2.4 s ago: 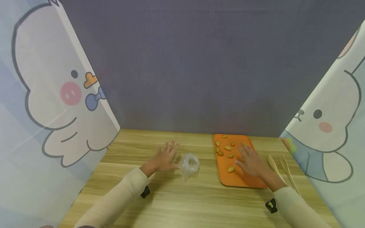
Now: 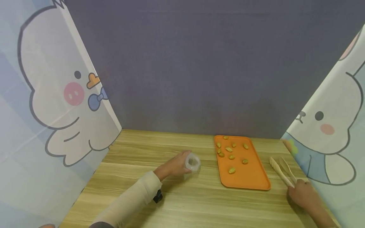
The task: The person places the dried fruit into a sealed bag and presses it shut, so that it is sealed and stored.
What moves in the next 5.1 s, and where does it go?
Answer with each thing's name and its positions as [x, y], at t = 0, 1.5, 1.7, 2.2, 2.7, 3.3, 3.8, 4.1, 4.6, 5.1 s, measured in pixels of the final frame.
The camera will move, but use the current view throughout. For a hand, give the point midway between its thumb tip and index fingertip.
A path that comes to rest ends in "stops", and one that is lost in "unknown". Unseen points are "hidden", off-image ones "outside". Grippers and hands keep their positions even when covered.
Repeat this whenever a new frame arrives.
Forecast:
clear plastic bag: [192, 164] [183, 161] [184, 162] [185, 162] [185, 163] [185, 163] [186, 163] [188, 164] [191, 164] [192, 163]
cream tongs: [292, 182] [260, 173] [260, 173] [260, 174] [260, 174] [257, 172] [250, 166] [244, 163] [234, 160] [225, 157]
yellow-green dried fruit: [232, 170] [232, 170] [232, 170] [232, 170] [231, 169] [229, 164] hidden hidden hidden hidden
left hand: [191, 163] [182, 160] [182, 161] [183, 161] [184, 162] [184, 163] [185, 163] [187, 163] [190, 163] [191, 163]
right hand: [302, 192] [265, 177] [264, 178] [263, 180] [263, 181] [261, 176] [253, 170] [248, 168] [237, 164] [227, 161]

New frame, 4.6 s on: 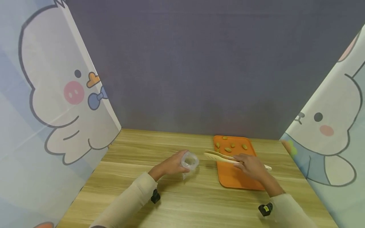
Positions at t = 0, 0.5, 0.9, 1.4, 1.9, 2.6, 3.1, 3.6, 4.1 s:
cream tongs: [233, 160] [224, 157] [220, 157] [218, 157] [218, 156] [229, 157] [241, 158] [252, 160] [260, 164]
right hand: [236, 164] [226, 161] [223, 160] [220, 160] [221, 159] [232, 160] [244, 162] [256, 164] [263, 167]

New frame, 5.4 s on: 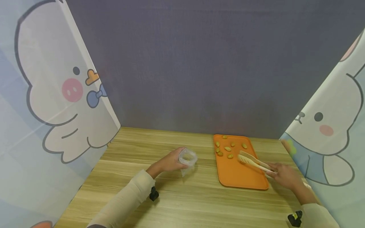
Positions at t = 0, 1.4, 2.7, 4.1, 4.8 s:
cream tongs: [268, 169] [266, 167] [247, 160] [221, 158] [217, 157]
right hand: [270, 172] [268, 171] [250, 164] [225, 161] [220, 160]

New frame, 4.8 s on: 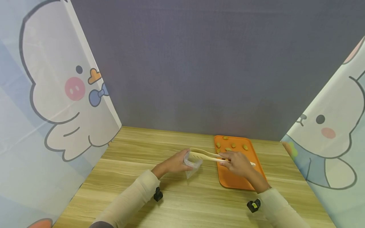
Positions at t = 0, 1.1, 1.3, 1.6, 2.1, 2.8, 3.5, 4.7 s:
cream tongs: [218, 158] [225, 155] [229, 155] [235, 155] [243, 158] [254, 162] [255, 164] [257, 167]
right hand: [221, 161] [227, 158] [231, 158] [236, 158] [245, 161] [255, 167] [258, 168] [260, 171]

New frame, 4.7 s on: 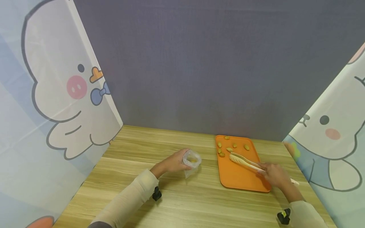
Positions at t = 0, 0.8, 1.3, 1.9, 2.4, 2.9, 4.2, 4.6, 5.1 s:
cream tongs: [258, 167] [256, 165] [251, 164] [241, 162] [233, 161] [227, 159] [219, 157] [222, 157] [233, 155]
right hand: [261, 172] [259, 170] [253, 168] [244, 165] [236, 165] [229, 163] [221, 162] [224, 161] [234, 157]

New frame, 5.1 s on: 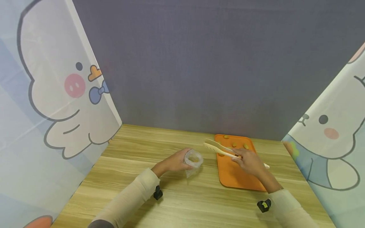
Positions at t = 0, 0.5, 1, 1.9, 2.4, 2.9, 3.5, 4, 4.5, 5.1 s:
cream tongs: [233, 154] [239, 156] [244, 160] [247, 162] [247, 163] [247, 162] [247, 162] [243, 161] [238, 160] [231, 160]
right hand: [234, 157] [240, 159] [246, 162] [249, 166] [249, 166] [249, 166] [248, 165] [245, 164] [241, 164] [235, 164]

